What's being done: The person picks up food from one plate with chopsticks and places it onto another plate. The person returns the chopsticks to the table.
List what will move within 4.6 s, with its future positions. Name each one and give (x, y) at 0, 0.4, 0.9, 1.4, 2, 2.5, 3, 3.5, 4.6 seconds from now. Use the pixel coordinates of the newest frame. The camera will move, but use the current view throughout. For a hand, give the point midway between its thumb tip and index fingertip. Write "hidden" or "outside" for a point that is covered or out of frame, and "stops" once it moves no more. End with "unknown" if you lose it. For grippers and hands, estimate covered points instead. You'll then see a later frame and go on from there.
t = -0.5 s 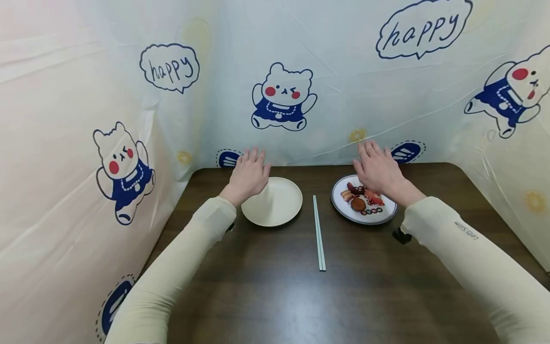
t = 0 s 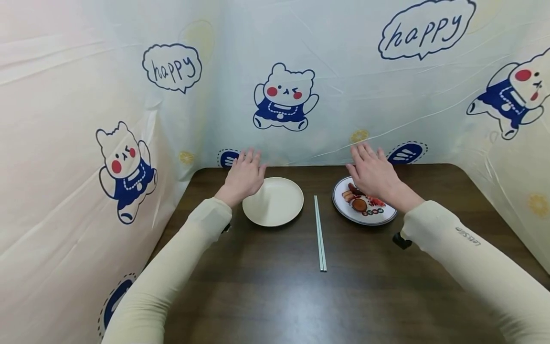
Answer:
left hand: (254, 158) (250, 158) (245, 159) (238, 161) (233, 169) (231, 173) (232, 179) (232, 187) (238, 196)

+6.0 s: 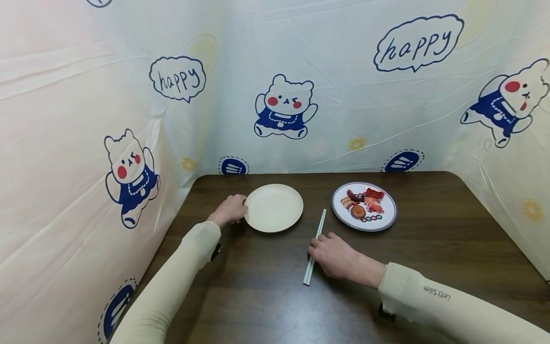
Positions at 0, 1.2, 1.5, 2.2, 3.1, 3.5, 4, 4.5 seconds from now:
pale blue chopsticks: (316, 246) (319, 254) (319, 254) (320, 254) (322, 252) (324, 255) (322, 253) (321, 245)
right hand: (309, 259) (300, 262) (299, 262) (294, 261) (296, 260) (298, 262) (296, 258) (296, 249)

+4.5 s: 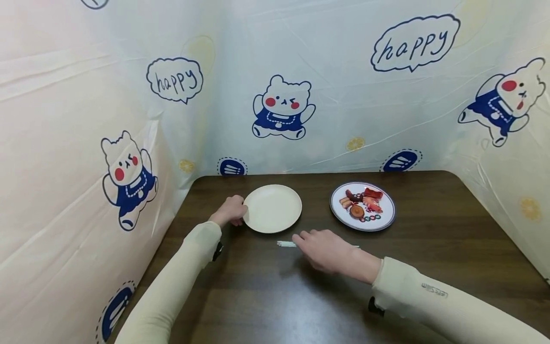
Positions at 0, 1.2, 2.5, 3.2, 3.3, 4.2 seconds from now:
pale blue chopsticks: (320, 246) (329, 216) (341, 217) (337, 222) stops
right hand: (294, 250) (314, 213) (326, 215) (320, 218) stops

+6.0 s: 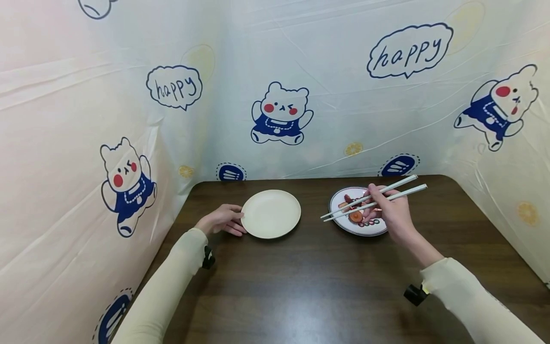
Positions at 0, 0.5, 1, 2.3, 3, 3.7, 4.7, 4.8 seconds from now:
pale blue chopsticks: (371, 201) (382, 197) (390, 196) (400, 200) (404, 200) (402, 205) stops
right hand: (361, 190) (372, 186) (380, 184) (390, 189) (392, 191) (387, 195) stops

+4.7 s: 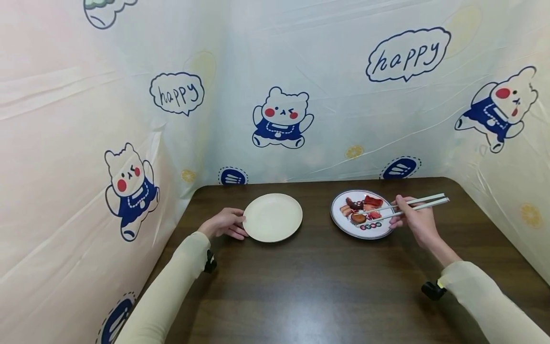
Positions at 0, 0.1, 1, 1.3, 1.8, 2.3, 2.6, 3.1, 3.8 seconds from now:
pale blue chopsticks: (400, 209) (400, 209) (403, 207) (402, 206) (401, 206) (403, 205) (405, 203) (404, 197) (393, 187)
round brown food piece: (358, 218) (358, 218) (359, 218) (358, 217) (359, 215) (361, 213) (360, 211) (359, 204) (354, 201)
right hand: (387, 200) (387, 201) (390, 200) (389, 200) (389, 198) (395, 196) (398, 194) (400, 187) (386, 177)

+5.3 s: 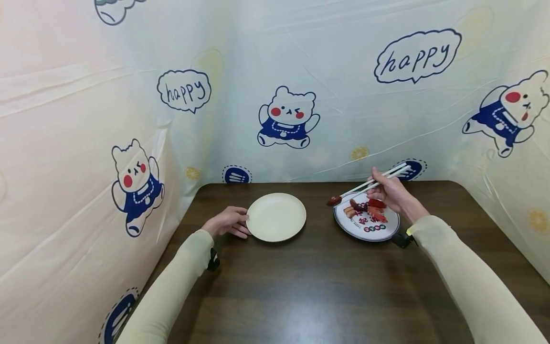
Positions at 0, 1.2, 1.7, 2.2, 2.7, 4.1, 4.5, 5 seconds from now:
pale blue chopsticks: (370, 183) (347, 188) (340, 191) (333, 193) (325, 195) (307, 200) (301, 201) (299, 201)
round brown food piece: (334, 201) (314, 207) (307, 209) (300, 211) (293, 213) (273, 215) (269, 215) (267, 215)
right hand: (364, 175) (341, 179) (334, 181) (326, 183) (318, 186) (299, 192) (294, 192) (291, 193)

